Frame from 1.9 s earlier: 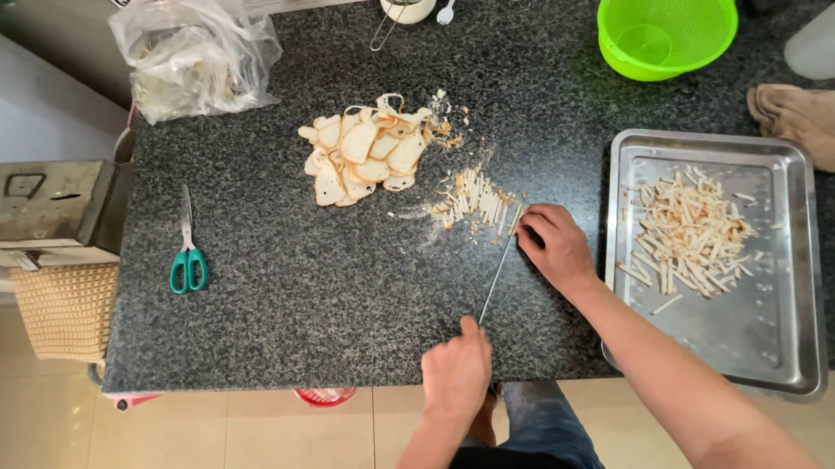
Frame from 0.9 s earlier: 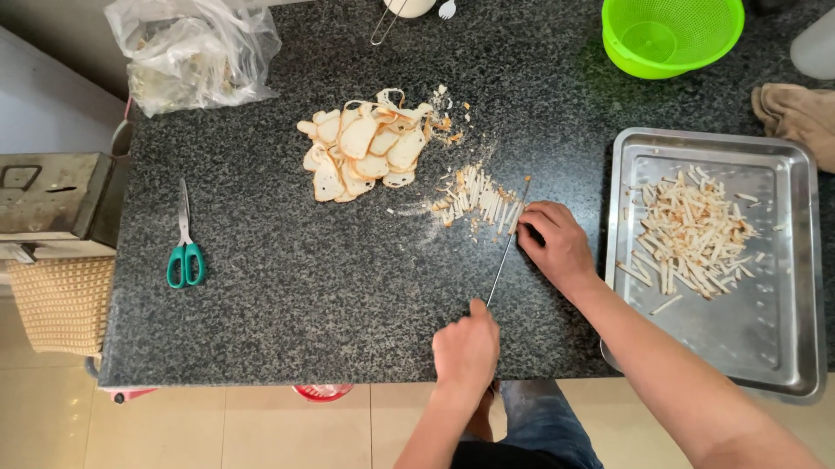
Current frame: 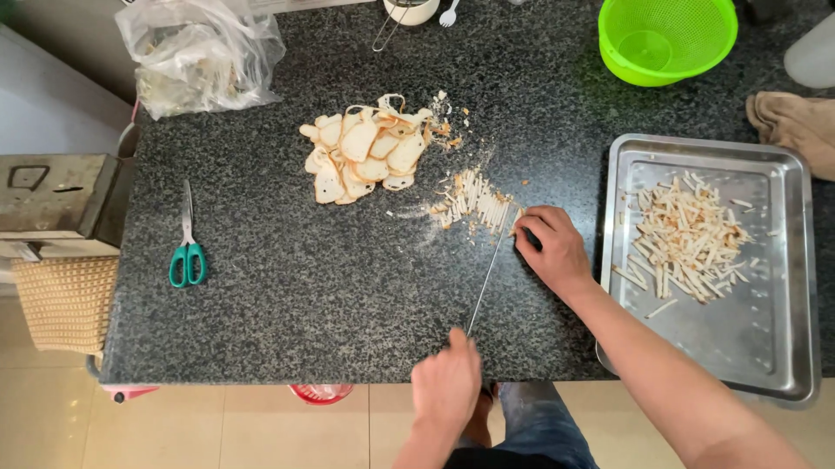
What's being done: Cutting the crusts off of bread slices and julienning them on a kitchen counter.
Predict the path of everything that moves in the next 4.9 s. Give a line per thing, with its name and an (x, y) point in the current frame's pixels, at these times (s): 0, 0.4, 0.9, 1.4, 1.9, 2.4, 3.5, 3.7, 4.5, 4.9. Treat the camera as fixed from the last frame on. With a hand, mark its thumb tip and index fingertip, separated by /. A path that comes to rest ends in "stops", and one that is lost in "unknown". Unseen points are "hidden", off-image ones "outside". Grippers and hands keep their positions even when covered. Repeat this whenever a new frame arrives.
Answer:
long serrated knife: (480, 300) (496, 290) (489, 302) (481, 329) (495, 292) (499, 294) (501, 288) (485, 330) (501, 299) (502, 296)
left hand: (470, 345)/(458, 356) (483, 331)/(472, 338) (476, 348)/(465, 349) (466, 376)/(453, 375) (483, 333)/(472, 342) (485, 336)/(474, 344) (488, 334)/(477, 339) (471, 378)/(459, 386) (490, 340)/(479, 347) (491, 340)/(479, 346)

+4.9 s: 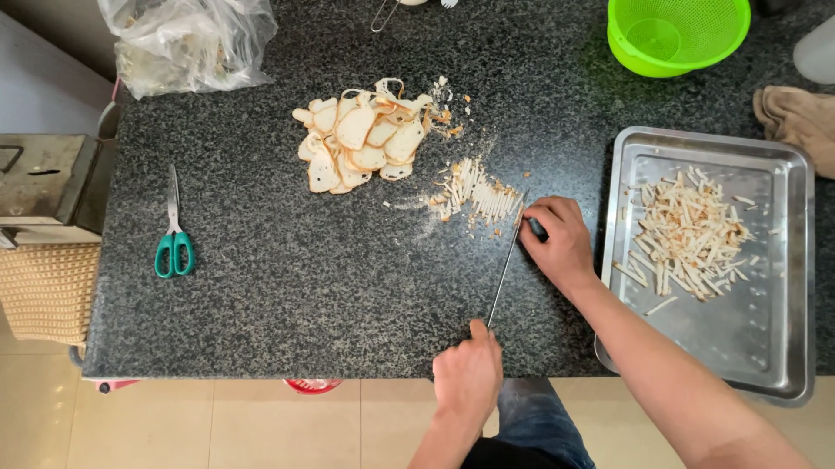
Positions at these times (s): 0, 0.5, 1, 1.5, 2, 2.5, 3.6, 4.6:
long serrated knife: (500, 292) (495, 298) (484, 317) (461, 309) (396, 290) (418, 225) (446, 235) (482, 233)
bunch of julienned bread strips: (479, 194) (479, 194) (479, 194) (479, 194) (479, 194) (479, 194) (492, 195) (499, 203)
left hand: (488, 336)/(476, 341) (483, 341)/(472, 348) (472, 362)/(460, 370) (454, 353)/(438, 358) (399, 332)/(388, 325) (415, 278)/(406, 267) (425, 252)/(422, 245) (471, 273)/(468, 262)
right hand: (526, 225)/(527, 217) (525, 225)/(525, 219) (527, 225)/(527, 220) (533, 220)/(533, 209) (493, 227)/(519, 186) (512, 221)/(524, 188) (476, 227)/(523, 175) (496, 230)/(506, 190)

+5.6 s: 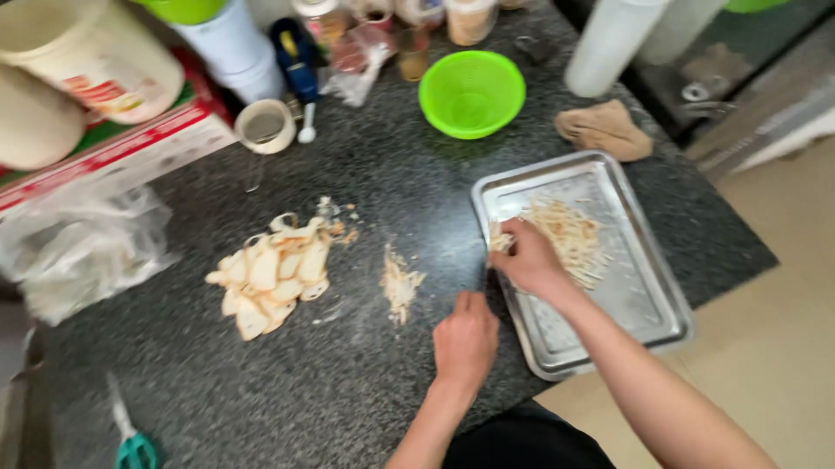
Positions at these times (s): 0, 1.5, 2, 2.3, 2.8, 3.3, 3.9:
long serrated knife: (484, 274) (336, 337) (361, 313) (354, 324) (394, 315) (501, 277) (462, 285)
bunch of julienned bread strips: (501, 240) (544, 252) (544, 252) (544, 252) (544, 252) hidden hidden
small bunch of bread strips: (399, 284) (399, 284) (389, 292) (388, 301) (390, 293) (511, 250) (544, 240)
left hand: (485, 314)/(479, 307) (342, 380)/(336, 379) (369, 356)/(364, 353) (362, 369)/(356, 365) (402, 347)/(399, 342) (509, 306)/(505, 302) (466, 323)/(462, 323)
right hand: (497, 260)/(499, 236) (398, 262)/(397, 242) (376, 279)/(381, 253) (381, 285)/(383, 262) (381, 274)/(374, 256) (517, 222)/(501, 201) (594, 194)/(577, 202)

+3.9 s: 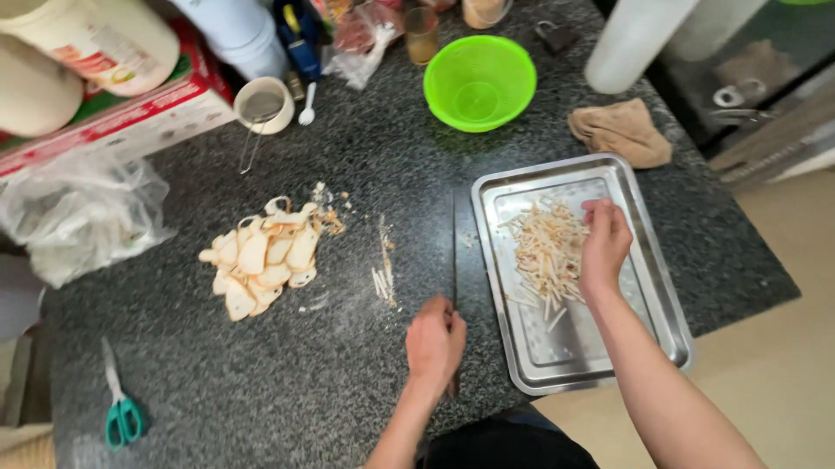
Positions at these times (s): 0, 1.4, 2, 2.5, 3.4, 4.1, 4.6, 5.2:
long serrated knife: (454, 280) (351, 336) (336, 345) (274, 370) stops
stack of bread slices: hidden hidden hidden hidden hidden (253, 244) (217, 257) (276, 276)
left hand: (454, 320)/(451, 319) (352, 376)/(352, 367) (322, 382)/(323, 376) (288, 354)/(268, 317) (293, 283)/(297, 244) (263, 259)/(237, 239) (216, 270)/(215, 262) (272, 291)/(273, 281)
right hand: (603, 197)/(585, 204) (483, 208)/(435, 206) (457, 210)/(409, 210) (399, 210)/(354, 218) (338, 210)/(288, 234) (282, 225)/(283, 214) (289, 185)/(302, 179) (290, 252)/(287, 253)

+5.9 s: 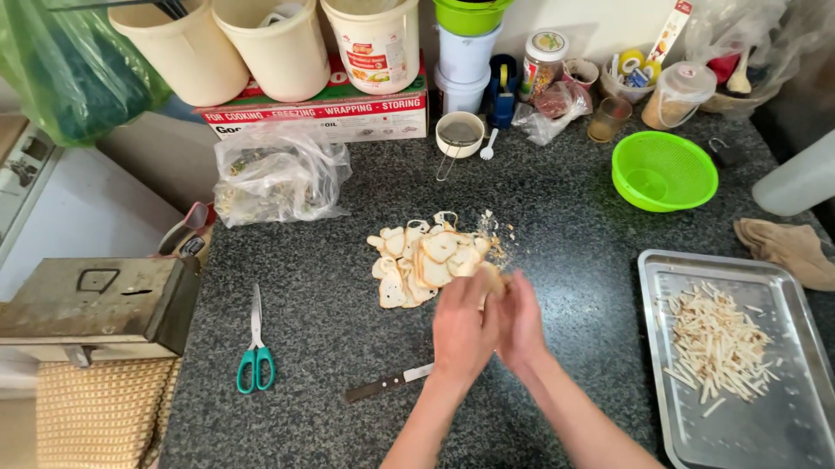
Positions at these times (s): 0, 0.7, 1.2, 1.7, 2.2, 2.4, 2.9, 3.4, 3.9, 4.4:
long serrated knife: (425, 371) (425, 371) (425, 371) (425, 371) (425, 371) (424, 361) (435, 394) (523, 402) (516, 409) (512, 424)
stack of bread slices: (491, 281) (489, 297) (497, 302) (528, 324) (547, 334) (558, 327) (553, 334) stops
left hand: (494, 298)/(487, 274) (507, 321)/(487, 275) (511, 320)/(493, 275) (504, 305)/(496, 292) (468, 357)/(457, 337) (400, 394)/(389, 365) (420, 439)/(413, 421) (519, 447)/(510, 456) (512, 457)/(502, 467) outside
right hand: (520, 274)/(502, 281) (504, 276)/(483, 277) (494, 286)/(479, 279) (517, 326)/(516, 316) (550, 338)/(548, 320) (559, 325)/(561, 302) (550, 347)/(554, 336) (553, 339)/(556, 337) stops

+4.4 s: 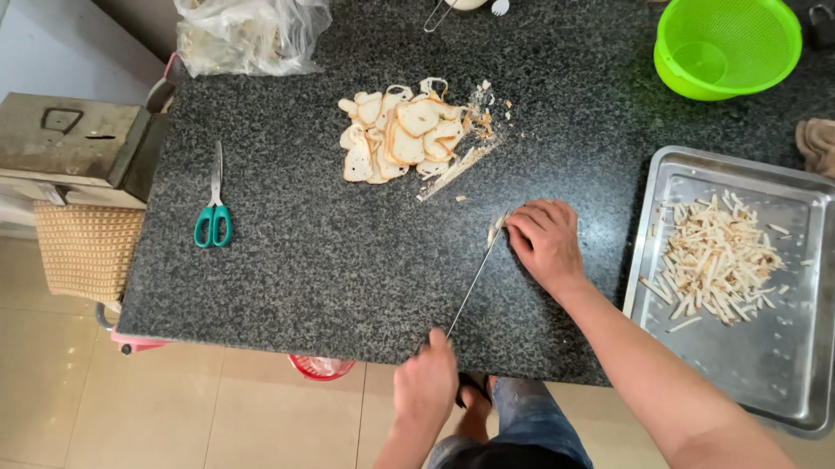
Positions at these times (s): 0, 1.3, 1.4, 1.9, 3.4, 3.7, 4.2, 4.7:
long serrated knife: (462, 306) (462, 299) (465, 289) (472, 300) (480, 295) (482, 289) (488, 292) (491, 284)
left hand: (446, 348)/(433, 350) (446, 340)/(436, 347) (451, 326)/(442, 335) (456, 339)/(446, 347) (465, 335)/(456, 341) (468, 328)/(457, 332) (474, 329)/(463, 336) (477, 322)/(469, 331)
right hand: (511, 227)/(510, 221) (513, 226)/(514, 222) (517, 227)/(513, 221) (517, 229)/(515, 223) (520, 233)/(518, 224) stops

